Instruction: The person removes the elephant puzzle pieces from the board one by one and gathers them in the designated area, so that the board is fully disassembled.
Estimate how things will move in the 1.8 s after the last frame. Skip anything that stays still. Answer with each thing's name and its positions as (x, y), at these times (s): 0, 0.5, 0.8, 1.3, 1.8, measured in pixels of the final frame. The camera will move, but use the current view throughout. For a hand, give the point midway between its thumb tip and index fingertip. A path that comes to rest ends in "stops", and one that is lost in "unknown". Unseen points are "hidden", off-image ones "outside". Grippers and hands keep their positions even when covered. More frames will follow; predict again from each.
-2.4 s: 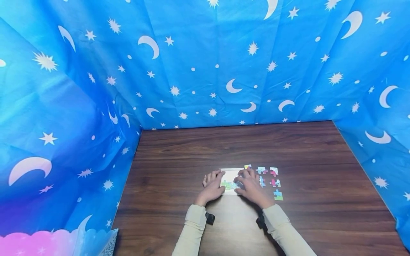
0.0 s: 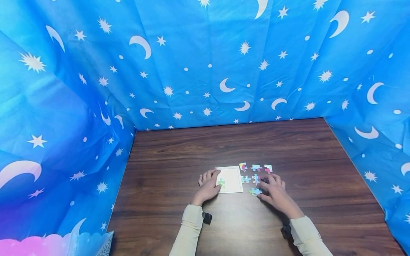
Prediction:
right hand: (260, 191) (261, 190) (262, 190) (251, 188) (236, 183)

